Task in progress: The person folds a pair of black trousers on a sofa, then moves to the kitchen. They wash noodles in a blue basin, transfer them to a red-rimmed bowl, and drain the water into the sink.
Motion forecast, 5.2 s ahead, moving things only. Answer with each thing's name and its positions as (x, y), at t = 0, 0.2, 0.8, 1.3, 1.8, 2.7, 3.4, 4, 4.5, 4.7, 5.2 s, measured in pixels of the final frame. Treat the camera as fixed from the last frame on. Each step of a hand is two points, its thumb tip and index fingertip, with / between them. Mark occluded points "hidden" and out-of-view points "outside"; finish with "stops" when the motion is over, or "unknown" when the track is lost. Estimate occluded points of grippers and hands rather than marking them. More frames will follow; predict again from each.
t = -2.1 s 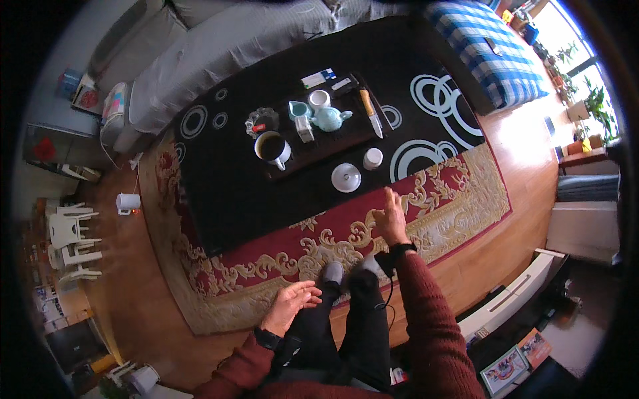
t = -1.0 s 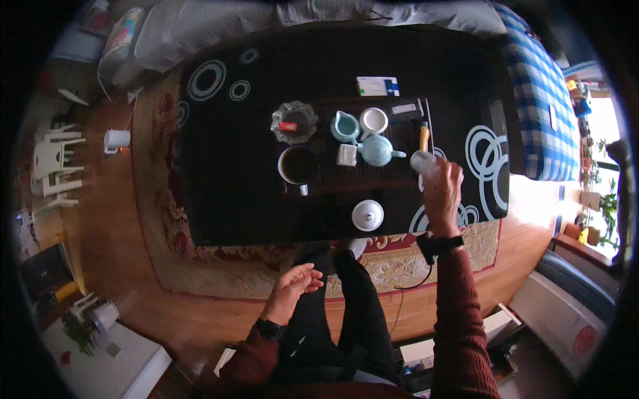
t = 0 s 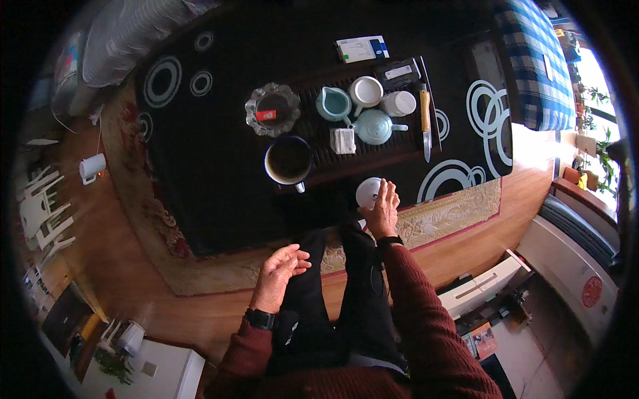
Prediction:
white mug lid: (370, 194) (368, 192) (286, 155) (284, 158) (288, 157) (288, 157) (288, 157) (288, 157) (288, 157) (288, 157) hidden
left hand: (294, 257)/(299, 246) (299, 255)/(304, 245) (290, 254)/(297, 246) (283, 252)/(287, 243) (291, 248)/(296, 238) (369, 253)/(365, 239) (463, 220)/(456, 209) (527, 195)/(518, 187) (565, 150)/(559, 145) (569, 125)/(562, 122) (553, 44)/(545, 41)
right hand: (363, 209)/(383, 179) (358, 207)/(375, 175) (286, 175)/(281, 131) (284, 183)/(278, 140) (343, 216)/(346, 186) (386, 139)/(400, 121) (490, 220)/(493, 218) (515, 195)/(515, 193) (539, 170)/(538, 172) (538, 142)/(535, 139) (536, 53)/(534, 55)

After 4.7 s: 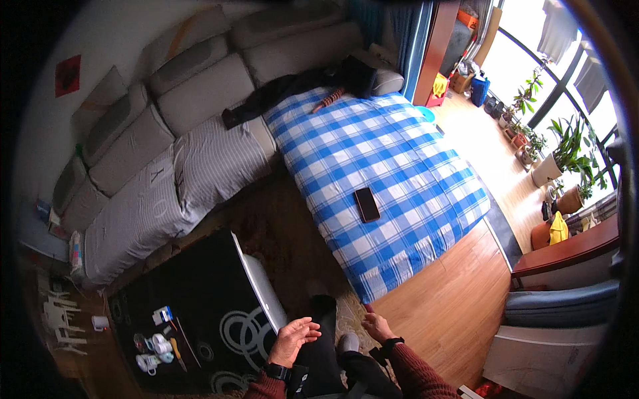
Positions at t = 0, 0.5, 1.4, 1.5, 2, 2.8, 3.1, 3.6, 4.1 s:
folded black cloth: (357, 76) (357, 76) (357, 76) (357, 76) (356, 75) (347, 42) (361, 63) stops
wooden beaded massage roller: (329, 101) (329, 101) (329, 101) (329, 101) (329, 101) (329, 101) (329, 101) (340, 96) (352, 81)
left hand: (306, 325)/(311, 319) (246, 240)/(251, 238) (284, 144)/(288, 150) (284, 140)/(288, 146) (265, 136)/(268, 141) (270, 130)/(274, 136) (267, 129)/(271, 133) (264, 122)/(266, 126) (265, 128)/(268, 131)
right hand: (361, 323)/(365, 317) (318, 220)/(322, 220) (370, 113)/(376, 115) (376, 107)/(385, 108) (372, 93)/(381, 91) (372, 33)/(379, 34) (392, 73)/(397, 78) (342, 111)/(349, 105) (362, 92)/(364, 85)

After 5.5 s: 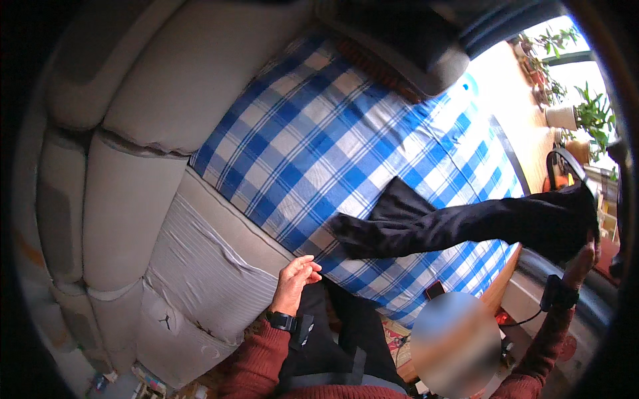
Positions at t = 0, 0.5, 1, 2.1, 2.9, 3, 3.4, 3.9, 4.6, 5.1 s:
black trousers with belt: (489, 221) (396, 185) (396, 185) (404, 191) (365, 219) (365, 217) (399, 229) (355, 234) (369, 240) (353, 261)
left hand: (309, 266)/(313, 259) (268, 227)/(278, 220) (290, 216)/(283, 203) (286, 218)/(274, 219) (262, 229)/(258, 229) (261, 230)/(257, 230) (243, 222)/(244, 215) (258, 230)/(253, 219) (291, 205)/(294, 192) (269, 187)/(263, 171)
right hand: (586, 239)/(590, 224) (346, 285)/(333, 270) (422, 234)/(428, 227) (471, 217)/(470, 217) (436, 218)/(434, 223) (436, 204)/(436, 212) (473, 280)/(482, 271) (401, 326)/(400, 325) (463, 270)/(463, 266) (452, 297)/(462, 292)

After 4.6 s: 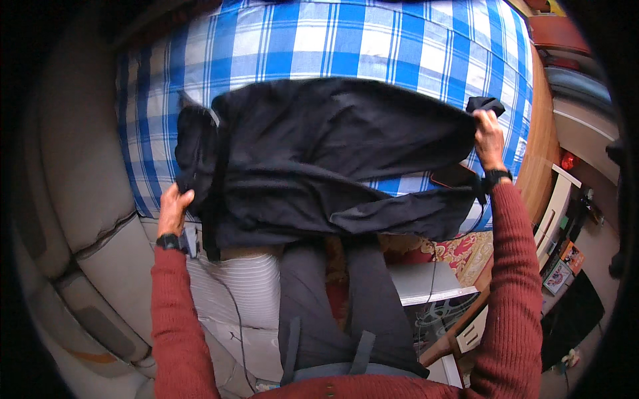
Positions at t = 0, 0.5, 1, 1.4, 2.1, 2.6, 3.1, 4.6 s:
black trousers with belt: (319, 160) (336, 187) (325, 180) (326, 181) (299, 157) (290, 140) (281, 151) (273, 167)
left hand: (193, 195)/(195, 179) (189, 187)/(183, 177) (198, 167)/(196, 159) (216, 158)/(215, 156) (119, 155)/(132, 149) (198, 214)/(187, 208) (198, 229)/(199, 223) (151, 259)/(152, 249)
right hand: (477, 124)/(472, 118) (488, 166)/(499, 154) (494, 152)/(493, 133) (491, 146)/(491, 145) (521, 88)/(519, 95) (472, 209)/(475, 205) (471, 184)/(475, 181) (500, 212)/(500, 211)

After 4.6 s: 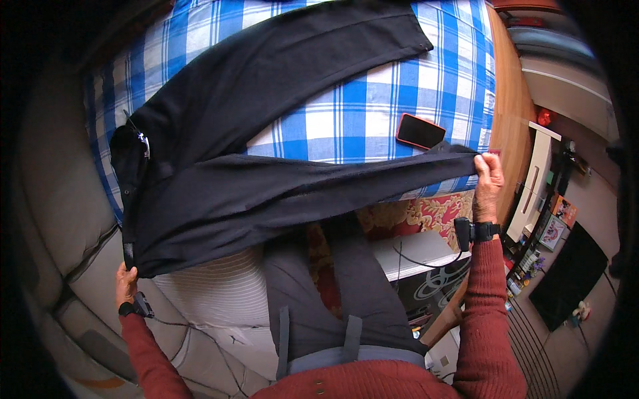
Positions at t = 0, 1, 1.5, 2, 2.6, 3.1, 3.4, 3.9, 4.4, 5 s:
black trousers with belt: (240, 155) (240, 151) (241, 157) (267, 125) (259, 109) (258, 114) (245, 118) (231, 131) (196, 135) (210, 180)
left hand: (135, 268)/(135, 257) (152, 271)/(148, 263) (137, 258)/(132, 250) (113, 220)/(113, 218) (98, 182)/(88, 180) (145, 203)/(146, 209) (152, 204)/(148, 207) (146, 205)/(143, 201) (141, 201)/(140, 188) (180, 222)/(190, 206)
right hand: (477, 162)/(477, 161) (444, 188)/(446, 195) (480, 140)/(473, 141) (467, 76)/(459, 76) (428, 22)/(434, 26) (416, 37)/(426, 52) (407, 21)/(409, 20) (291, 92)/(299, 57) (226, 106)/(222, 81) (236, 190)/(225, 180)

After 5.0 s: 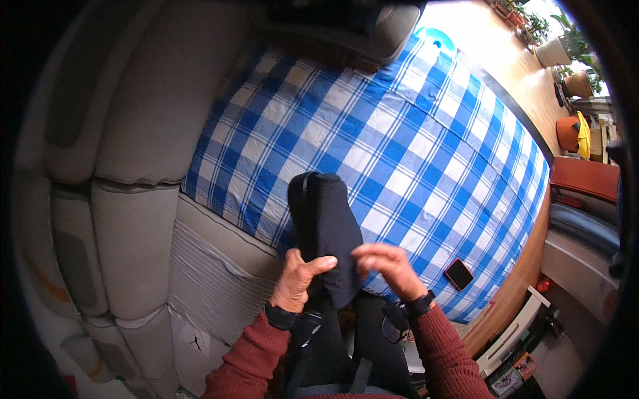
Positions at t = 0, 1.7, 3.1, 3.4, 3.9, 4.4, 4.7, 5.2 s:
black trousers with belt: (327, 231) (351, 42) hidden hidden hidden hidden hidden hidden
grey striped sofa cover: (215, 309) hidden (226, 328) (228, 331) (243, 325) (250, 323) (247, 319) (242, 317)
left hand: (326, 260)/(327, 250) (150, 38)/(182, 20) (297, 270)/(288, 270) (303, 268)/(296, 265) (313, 239)/(310, 238) (314, 242)/(313, 242) (305, 236)/(307, 237) (342, 236)/(342, 231)
right hand: (369, 262)/(358, 248) (428, 57)/(424, 34) (241, 216)/(248, 216) (222, 209)/(223, 205) (227, 187)/(225, 181) (206, 143)/(204, 141) (189, 177)/(178, 172) (296, 259)/(264, 244)

